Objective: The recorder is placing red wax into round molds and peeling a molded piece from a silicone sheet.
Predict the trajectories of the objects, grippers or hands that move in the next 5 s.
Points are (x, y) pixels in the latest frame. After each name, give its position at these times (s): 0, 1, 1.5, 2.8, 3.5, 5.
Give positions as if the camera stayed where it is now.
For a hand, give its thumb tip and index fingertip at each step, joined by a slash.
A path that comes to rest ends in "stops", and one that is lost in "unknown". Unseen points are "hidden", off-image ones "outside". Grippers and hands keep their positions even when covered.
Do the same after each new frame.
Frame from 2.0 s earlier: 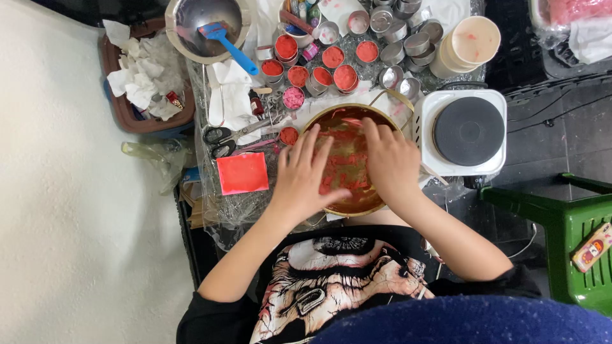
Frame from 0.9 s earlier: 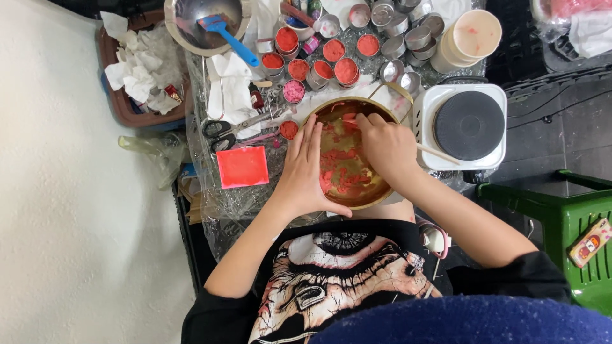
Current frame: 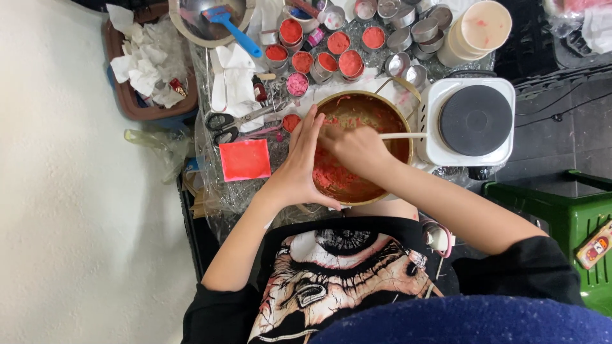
white-handled spatula: (379, 137) (371, 127) (390, 135) (424, 148) (447, 150) (441, 149)
left hand: (339, 211)/(319, 113) (340, 209)/(318, 113) (341, 210)/(319, 111) (350, 206)/(334, 142) (351, 209)/(336, 162) (356, 206)/(337, 159)
right hand: (337, 145)/(324, 131) (331, 146)/(322, 136) (353, 158)/(332, 152) (371, 154)/(363, 146) (402, 155)/(391, 143) (403, 156)/(400, 149)

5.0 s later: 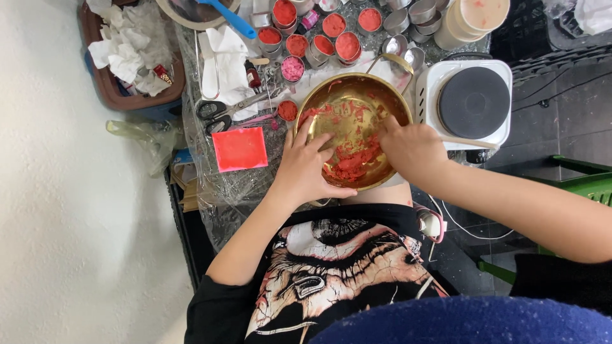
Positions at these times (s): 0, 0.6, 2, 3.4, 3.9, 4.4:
gold metal pot: (354, 132) (353, 131) (351, 125) (348, 123) (351, 125) (347, 117)
white-handled spatula: (436, 138) (433, 154) (383, 110) (428, 128) (427, 138) (407, 38)
left hand: (352, 197)/(332, 149) (355, 196)/(338, 149) (347, 188)/(308, 116) (340, 168)/(343, 158) (354, 169)/(344, 145) (342, 155)/(341, 153)
right hand: (398, 145)/(395, 138) (389, 150)/(386, 134) (341, 134)/(328, 113) (378, 146)/(366, 136) (379, 155)/(364, 138) (340, 43)/(347, 27)

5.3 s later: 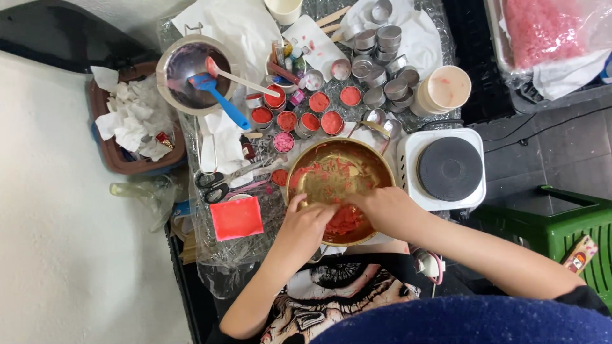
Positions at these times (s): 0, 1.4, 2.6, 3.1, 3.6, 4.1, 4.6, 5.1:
small round metal mold: (407, 76) (395, 106) (355, 200) (353, 214) (348, 218) (347, 206) (345, 200) (343, 207)
clump of red wax shavings: (343, 221) (343, 221) (343, 221) (342, 226) (343, 226) (344, 213) stops
left hand: (323, 220)/(335, 208) (321, 208)/(323, 199) (317, 224)/(317, 216) (332, 233)/(330, 218) (339, 228)/(334, 219) (341, 217)/(336, 213) (341, 217)/(336, 202) (341, 221)/(335, 195)
right hand: (367, 210)/(349, 199) (401, 102)/(390, 98) (358, 218)/(347, 198) (353, 227)/(351, 208) (351, 227)/(342, 209) (346, 215)/(340, 203) (347, 200)/(339, 192) (347, 210)/(339, 197)

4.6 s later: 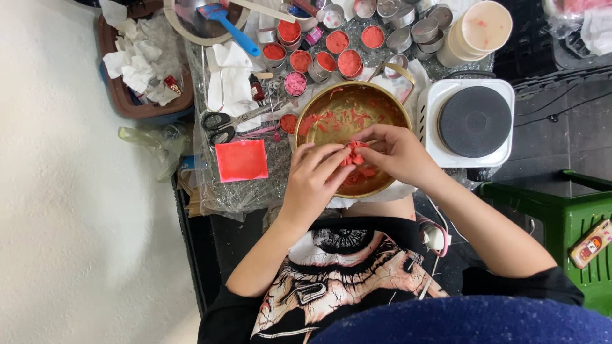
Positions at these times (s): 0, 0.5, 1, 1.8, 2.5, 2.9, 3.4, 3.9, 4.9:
gold metal pot: (354, 140) (354, 140) (354, 140) (354, 140) (354, 140) (354, 140) (354, 140) (357, 153) (352, 154)
small round metal mold: (357, 152) (353, 159) (352, 161) (353, 160) (355, 159) (350, 158) (326, 144) (329, 146) (345, 154)
clump of red wax shavings: (354, 154) (353, 159) (352, 159) (353, 160) (356, 159) (350, 157) (325, 144) (328, 144) (344, 153)
left hand: (351, 168)/(347, 151) (351, 172)/(347, 144) (355, 179)/(351, 162) (355, 174)/(336, 140) (352, 168)/(350, 146) (354, 170)/(331, 138) (332, 159)/(304, 125) (335, 160)/(308, 127) (348, 171)/(335, 133)
right hand: (359, 152)/(351, 143) (357, 163)/(350, 149) (360, 148)/(347, 146) (355, 154)/(349, 146) (361, 152)/(350, 142) (353, 153)/(348, 143) (354, 179)/(333, 166) (344, 196)/(336, 196) (355, 160)/(344, 150)

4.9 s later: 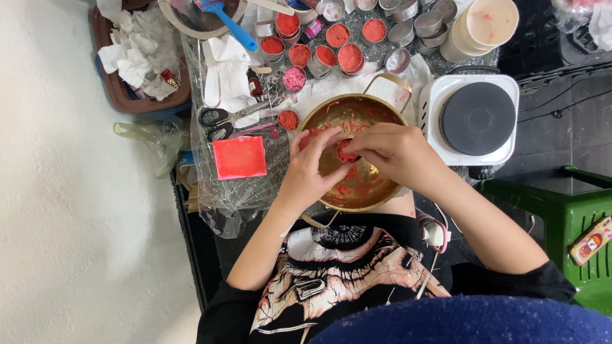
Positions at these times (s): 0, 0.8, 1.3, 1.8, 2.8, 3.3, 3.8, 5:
small round metal mold: (348, 151) (348, 151) (353, 156) (350, 158) (351, 154) (353, 157) (356, 162) (354, 165)
clump of red wax shavings: (347, 151) (348, 150) (353, 155) (350, 158) (351, 154) (353, 157) (356, 161) (354, 165)
left hand: (350, 168)/(337, 129) (350, 167)/(336, 129) (355, 173)/(345, 130) (346, 161)/(335, 122) (353, 171)/(340, 124) (355, 170)/(344, 127) (356, 175)/(351, 131) (354, 180)/(354, 131)
right hand: (358, 158)/(347, 147) (363, 151)/(365, 133) (353, 157)/(344, 141) (362, 151)/(345, 141) (364, 163)/(344, 139) (359, 162)/(344, 140) (354, 165)/(344, 149) (356, 167)/(341, 150)

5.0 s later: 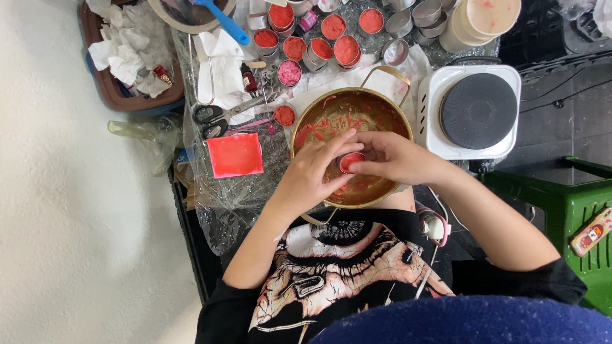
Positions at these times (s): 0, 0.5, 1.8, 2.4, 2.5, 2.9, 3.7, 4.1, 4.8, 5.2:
small round metal mold: (352, 163) (355, 153) (352, 157) (330, 148) (325, 143) (319, 133) (321, 130) stops
clump of red wax shavings: (352, 163) (355, 152) (351, 159) (329, 148) (324, 143) (316, 132) (319, 129) (318, 129) (321, 128) (323, 129)
left hand: (352, 178)/(351, 129) (350, 168)/(333, 131) (355, 172)/(337, 139) (336, 162)/(305, 124) (331, 156)/(298, 121) (321, 145)/(295, 115) (324, 142)/(298, 113) (323, 142)/(297, 113) (325, 141)/(299, 112) (328, 141)/(301, 112)
right hand: (354, 165)/(339, 148) (350, 161)/(341, 142) (354, 153)/(346, 147) (366, 158)/(350, 141) (364, 165)/(344, 140) (355, 177)/(335, 157) (338, 177)/(321, 164) (370, 173)/(347, 158) (355, 194)/(326, 183) (360, 198)/(355, 194)

